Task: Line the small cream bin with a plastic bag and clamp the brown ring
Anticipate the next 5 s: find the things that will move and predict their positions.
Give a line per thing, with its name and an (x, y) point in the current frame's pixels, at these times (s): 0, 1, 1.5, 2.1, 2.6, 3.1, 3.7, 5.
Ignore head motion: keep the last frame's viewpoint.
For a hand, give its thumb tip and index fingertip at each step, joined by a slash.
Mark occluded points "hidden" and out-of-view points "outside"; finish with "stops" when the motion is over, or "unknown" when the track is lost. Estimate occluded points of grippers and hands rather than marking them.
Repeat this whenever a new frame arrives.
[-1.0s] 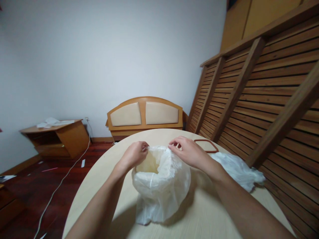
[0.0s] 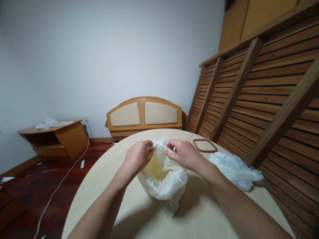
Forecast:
small cream bin: (159, 170) (159, 172) (159, 172) (159, 172) (156, 174) (153, 177) (157, 167) (159, 169)
translucent white plastic bag: (167, 183) (168, 187) (168, 187) (168, 187) (166, 186) (162, 189) (156, 182) (156, 189)
left hand: (152, 150)/(152, 149) (156, 150)/(159, 143) (153, 150)/(156, 147) (152, 150)/(155, 144) (153, 151)/(153, 150) (156, 152)/(157, 153) (150, 147)/(149, 148) (151, 151)/(155, 148)
right hand: (168, 152)/(166, 150) (165, 154)/(167, 160) (162, 154)/(162, 146) (165, 155)/(169, 160) (168, 160)/(166, 153) (165, 156)/(163, 146) (167, 152)/(167, 143) (170, 155)/(169, 155)

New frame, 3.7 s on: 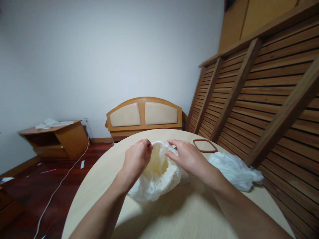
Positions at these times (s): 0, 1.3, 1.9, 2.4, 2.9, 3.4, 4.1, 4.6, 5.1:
small cream bin: (158, 167) (159, 170) (160, 170) (160, 169) (162, 171) (162, 169) (160, 167) (168, 160) (164, 162)
translucent white plastic bag: (156, 183) (156, 189) (161, 189) (161, 189) (161, 191) (160, 191) (155, 195) (155, 197) (154, 197)
left hand: (150, 147)/(149, 149) (151, 151)/(155, 148) (158, 150)/(159, 147) (155, 150)/(156, 150) (159, 154)/(161, 145) (156, 151)/(158, 149) (157, 151)/(158, 151) (160, 155)/(160, 154) (158, 153)/(157, 152)
right hand: (167, 152)/(167, 143) (170, 156)/(169, 155) (171, 153)/(168, 152) (173, 152)/(168, 154) (170, 151)/(164, 148) (173, 154)/(166, 144) (162, 172)/(161, 170) (161, 177)/(156, 177) (164, 179)/(164, 182)

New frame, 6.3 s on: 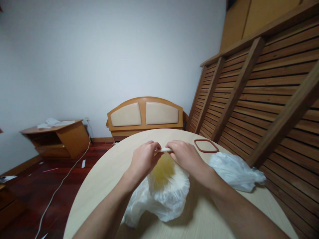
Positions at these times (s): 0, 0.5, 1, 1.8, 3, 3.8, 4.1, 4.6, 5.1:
small cream bin: (163, 173) (163, 170) (164, 170) (163, 165) (164, 167) (166, 167) (165, 167) (164, 163) (160, 145)
translucent white plastic bag: (159, 196) (159, 193) (161, 193) (162, 190) (165, 188) (168, 187) (164, 188) (158, 180) (160, 160)
left hand: (161, 152)/(160, 151) (157, 151)/(157, 150) (159, 151)/(159, 150) (156, 147)/(152, 151) (166, 163)/(164, 154) (163, 158)/(163, 157) (158, 161)/(165, 156) (159, 157)/(158, 159) (152, 144)/(153, 145)
right hand: (172, 152)/(167, 152) (169, 148)/(165, 145) (172, 147)/(169, 147) (170, 147)/(168, 142) (165, 157)/(163, 157) (174, 157)/(169, 159) (170, 158)/(166, 159) (173, 163)/(166, 154) (173, 144)/(169, 132)

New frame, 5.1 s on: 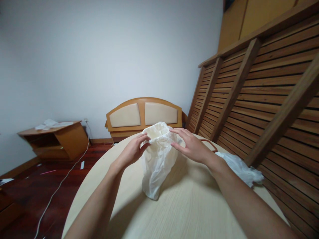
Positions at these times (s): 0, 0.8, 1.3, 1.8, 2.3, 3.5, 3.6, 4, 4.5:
small cream bin: (159, 145) (162, 151) (163, 161) (164, 163) (171, 165) (167, 164) (167, 164) (167, 163) (165, 161)
translucent white plastic bag: (159, 159) (160, 168) (161, 174) (163, 176) (169, 182) (165, 182) stops
left hand: (151, 144)/(152, 145) (153, 147)/(154, 148) (156, 155)/(157, 157) (164, 161)/(165, 159) (165, 169)/(168, 170) (162, 159)/(157, 142) (162, 161)/(157, 142) (159, 169)/(154, 141) (162, 166)/(162, 150)
right hand: (171, 144)/(168, 131) (170, 155)/(165, 134) (170, 162)/(171, 156) (171, 162)/(172, 159) (174, 140)/(170, 144) (176, 144)/(178, 146) (175, 145)/(176, 147) unknown

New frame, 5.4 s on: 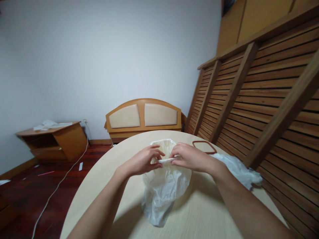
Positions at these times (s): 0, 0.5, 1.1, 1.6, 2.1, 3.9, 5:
small cream bin: (165, 166) (165, 167) (165, 167) (166, 168) (165, 167) (173, 175) (173, 178)
translucent white plastic bag: (164, 184) (166, 184) (167, 185) (169, 185) (168, 184) (177, 198) (176, 199)
left hand: (163, 166)/(163, 163) (162, 168)/(162, 162) (162, 165)/(161, 164) (166, 165)/(164, 161) (160, 161)/(160, 160) (168, 156)/(170, 152) (165, 158)/(163, 155)
right hand: (171, 163)/(169, 161) (171, 161)/(169, 160) (170, 161)/(171, 163) (165, 162)/(166, 162) (170, 164)/(167, 165) (174, 150)/(172, 153) (181, 162)/(173, 157)

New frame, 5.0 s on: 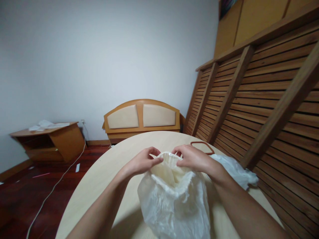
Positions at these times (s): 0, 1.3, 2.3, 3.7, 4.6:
small cream bin: (171, 179) (159, 168) (160, 169) (156, 168) (160, 167)
translucent white plastic bag: (174, 201) (165, 191) stops
brown rectangular ring: (202, 147) (203, 148) (188, 149) (157, 157) (160, 157)
left hand: (164, 159)/(161, 157) (148, 154)/(147, 150) (152, 145)/(152, 143) (147, 148)/(147, 148) (148, 149)/(148, 150)
right hand: (179, 164)/(171, 159) (195, 155)/(196, 153) (187, 153)/(187, 155) (158, 165)/(154, 149) (169, 147)/(163, 147)

